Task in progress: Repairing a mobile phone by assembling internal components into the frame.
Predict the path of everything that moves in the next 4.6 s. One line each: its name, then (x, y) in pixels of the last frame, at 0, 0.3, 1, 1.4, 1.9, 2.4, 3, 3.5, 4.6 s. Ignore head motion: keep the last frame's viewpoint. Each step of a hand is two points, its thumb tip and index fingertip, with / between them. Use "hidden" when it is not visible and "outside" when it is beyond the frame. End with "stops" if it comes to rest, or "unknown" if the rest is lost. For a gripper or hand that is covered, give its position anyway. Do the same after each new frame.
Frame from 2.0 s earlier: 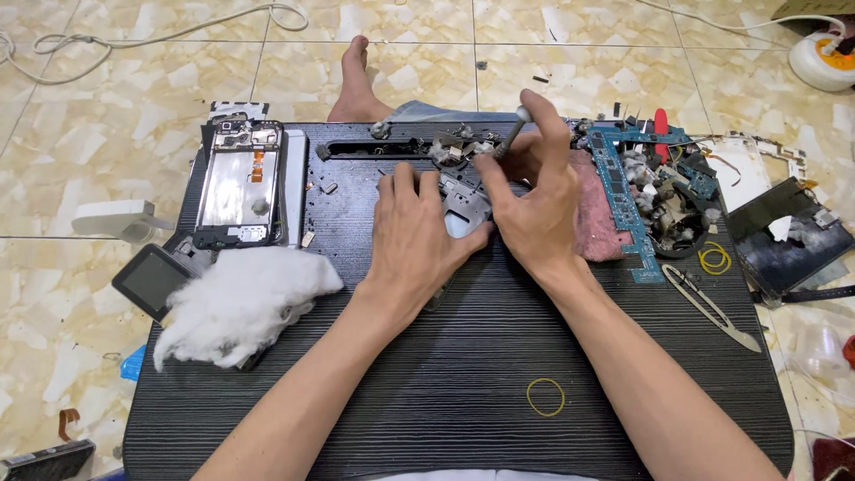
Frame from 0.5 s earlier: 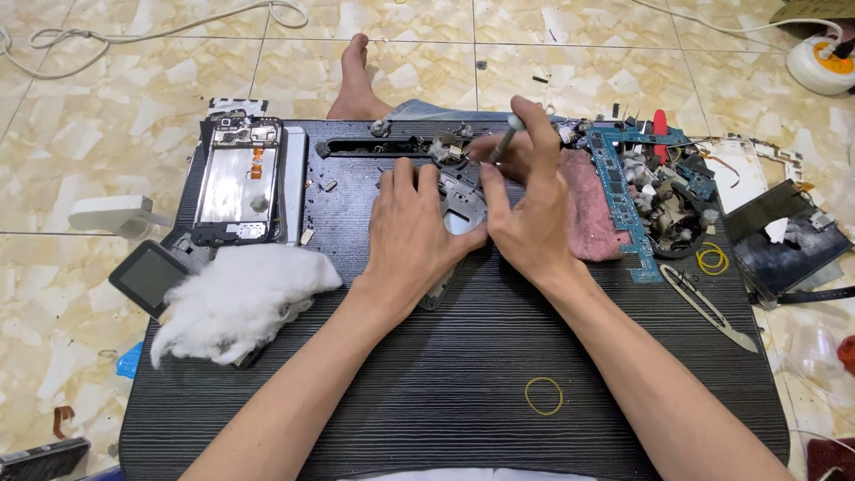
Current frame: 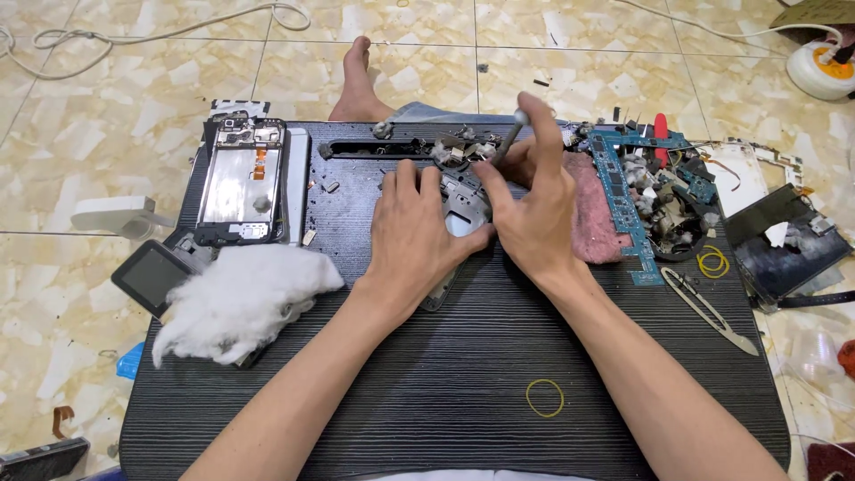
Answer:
grey precision screwdriver: (502, 148) (505, 148) (505, 150) (508, 151) (509, 150) (516, 150) (518, 151) (534, 150) (539, 156)
left hand: (492, 229)/(435, 187) (492, 231)/(435, 185) (491, 233)/(436, 186) (491, 233)/(436, 186) (487, 233)/(437, 190) (488, 235)/(437, 188) (475, 193)/(470, 189) (471, 200)/(473, 171) (485, 232)/(431, 180)
right hand: (483, 166)/(532, 97) (491, 160)/(539, 97) (488, 165)/(536, 96) (491, 164)/(536, 98) (481, 161)/(537, 98) (499, 159)/(542, 98) (505, 161)/(546, 99) (527, 155)/(575, 102) (532, 163)/(571, 106)

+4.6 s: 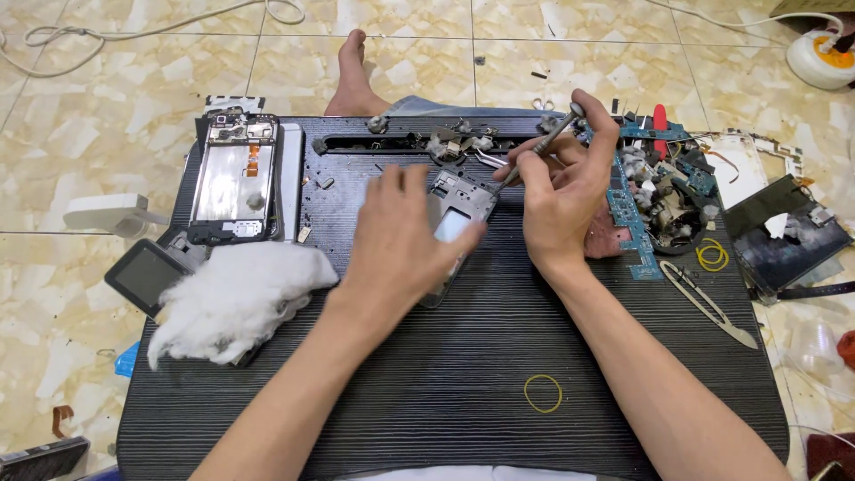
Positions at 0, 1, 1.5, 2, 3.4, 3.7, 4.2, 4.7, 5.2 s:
grey precision screwdriver: (537, 148) (513, 145) (493, 153) (489, 151) (497, 150) stops
left hand: (482, 226)/(428, 175) (492, 222)/(420, 186) (498, 225)/(420, 187) (494, 223)/(420, 187) (496, 221)/(418, 186) (498, 222)/(417, 182) (496, 222)/(420, 189) (473, 192)/(468, 184) (468, 193)/(463, 189)
right hand: (530, 155)/(569, 96) (497, 148)/(539, 93) (474, 165)/(508, 109) (478, 166)/(505, 100) (480, 163)/(510, 103) (477, 162)/(513, 96) (483, 165)/(515, 101) (482, 163)/(500, 108) (478, 158)/(510, 97)

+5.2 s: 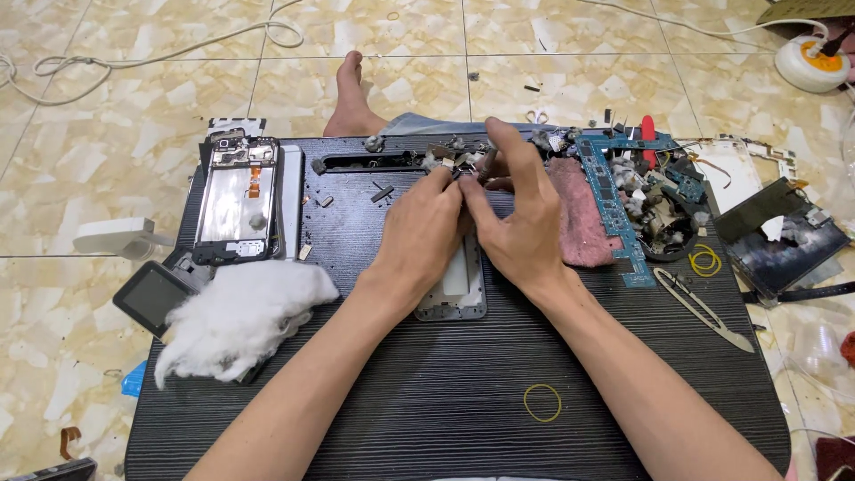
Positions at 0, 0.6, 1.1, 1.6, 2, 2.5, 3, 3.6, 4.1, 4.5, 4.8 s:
grey precision screwdriver: (486, 168) (492, 165) (487, 165) (490, 165) (493, 165) (487, 166) (493, 165) (514, 163) (512, 161) (511, 162) (507, 167)
left hand: (461, 208)/(456, 204) (458, 202)/(463, 192) (451, 204)/(460, 197) (454, 204)/(466, 189) (454, 206)/(462, 189) (454, 205)/(466, 190) (456, 203)/(462, 192) (454, 200)/(463, 187) (364, 195)/(361, 196) (368, 196)/(366, 199) (429, 231)/(393, 219)
right hand: (467, 175)/(494, 119) (486, 175)/(508, 121) (473, 176)/(498, 118) (486, 175)/(505, 120) (490, 173)/(507, 118) (480, 174)/(501, 115) (493, 175)/(514, 115) (512, 163)/(558, 112) (513, 156)/(554, 110) stops

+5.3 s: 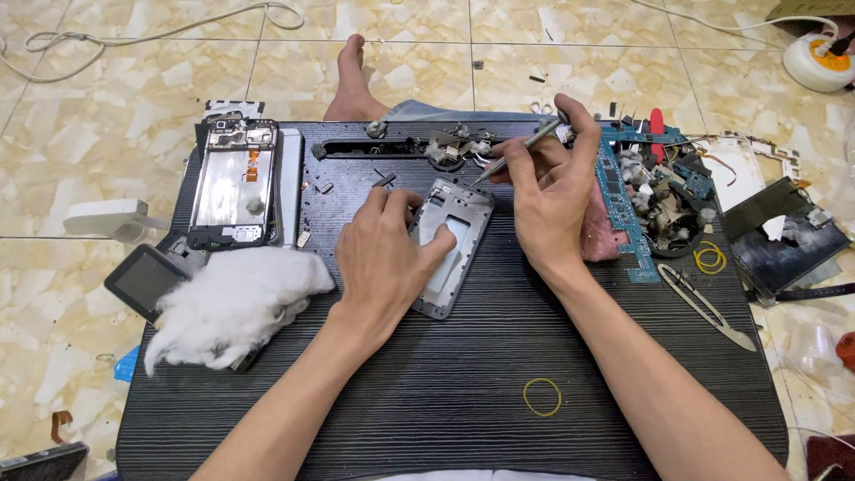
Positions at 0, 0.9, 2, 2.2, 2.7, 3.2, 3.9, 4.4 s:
grey precision screwdriver: (517, 151) (499, 156) (501, 158) (499, 158) (487, 161) (483, 163) stops
left hand: (444, 231)/(418, 206) (456, 233)/(443, 201) stops
right hand: (511, 144)/(562, 100) (490, 152)/(526, 105) (503, 149)/(538, 105) (496, 152)/(532, 107) (473, 163)/(509, 111) (471, 171)/(490, 118) stops

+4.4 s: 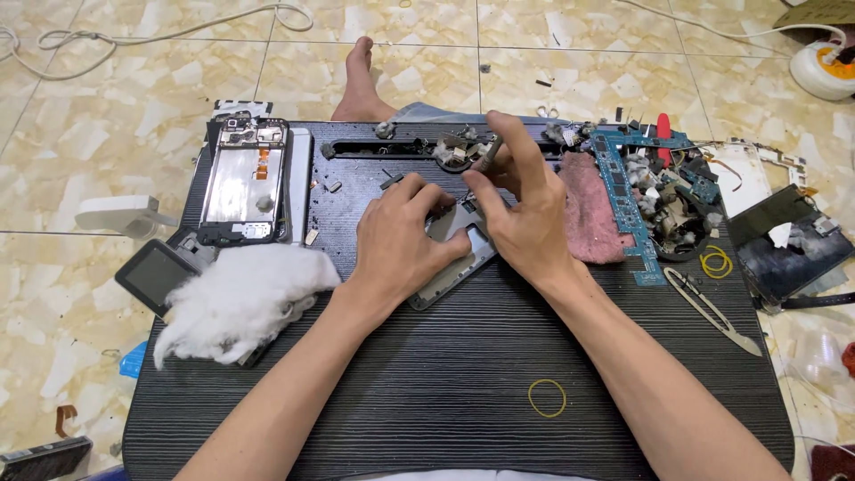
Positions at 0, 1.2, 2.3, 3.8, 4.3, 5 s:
grey precision screwdriver: (484, 163) (487, 165) (488, 163) (488, 164) (498, 160) (530, 148)
left hand: (460, 234)/(448, 206) (466, 205)/(457, 189) (459, 199)/(460, 186) (447, 193)/(459, 186) (446, 197)/(461, 181) (407, 183)/(399, 187)
right hand: (477, 171)/(500, 115) (477, 176)/(499, 120) (474, 171)/(495, 116) (483, 172)/(497, 119) (489, 171)/(521, 109) (525, 152)/(579, 100)

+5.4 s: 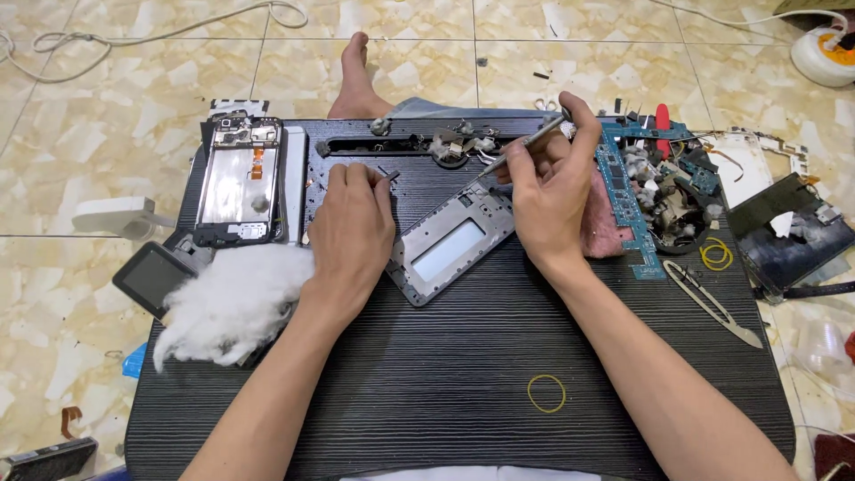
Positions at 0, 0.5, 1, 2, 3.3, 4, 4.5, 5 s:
grey metal phone frame: (449, 243) (450, 241) (457, 239) (456, 238) (455, 231) stops
grey precision screwdriver: (521, 147) (525, 146) (529, 144) (537, 142) (534, 147) (520, 152) (520, 152) (499, 159)
left hand: (383, 181)/(374, 186) (476, 255)/(419, 187) (465, 217)/(443, 191) (389, 185)/(384, 184) (448, 211)/(407, 182) (449, 211)/(412, 187) stops
right hand: (521, 150)/(566, 102) (526, 148)/(578, 99) (532, 144)/(585, 99) (538, 143)/(591, 100) (532, 149)/(583, 100) (516, 153)/(552, 100) (517, 153)/(553, 101) (482, 164)/(509, 110)

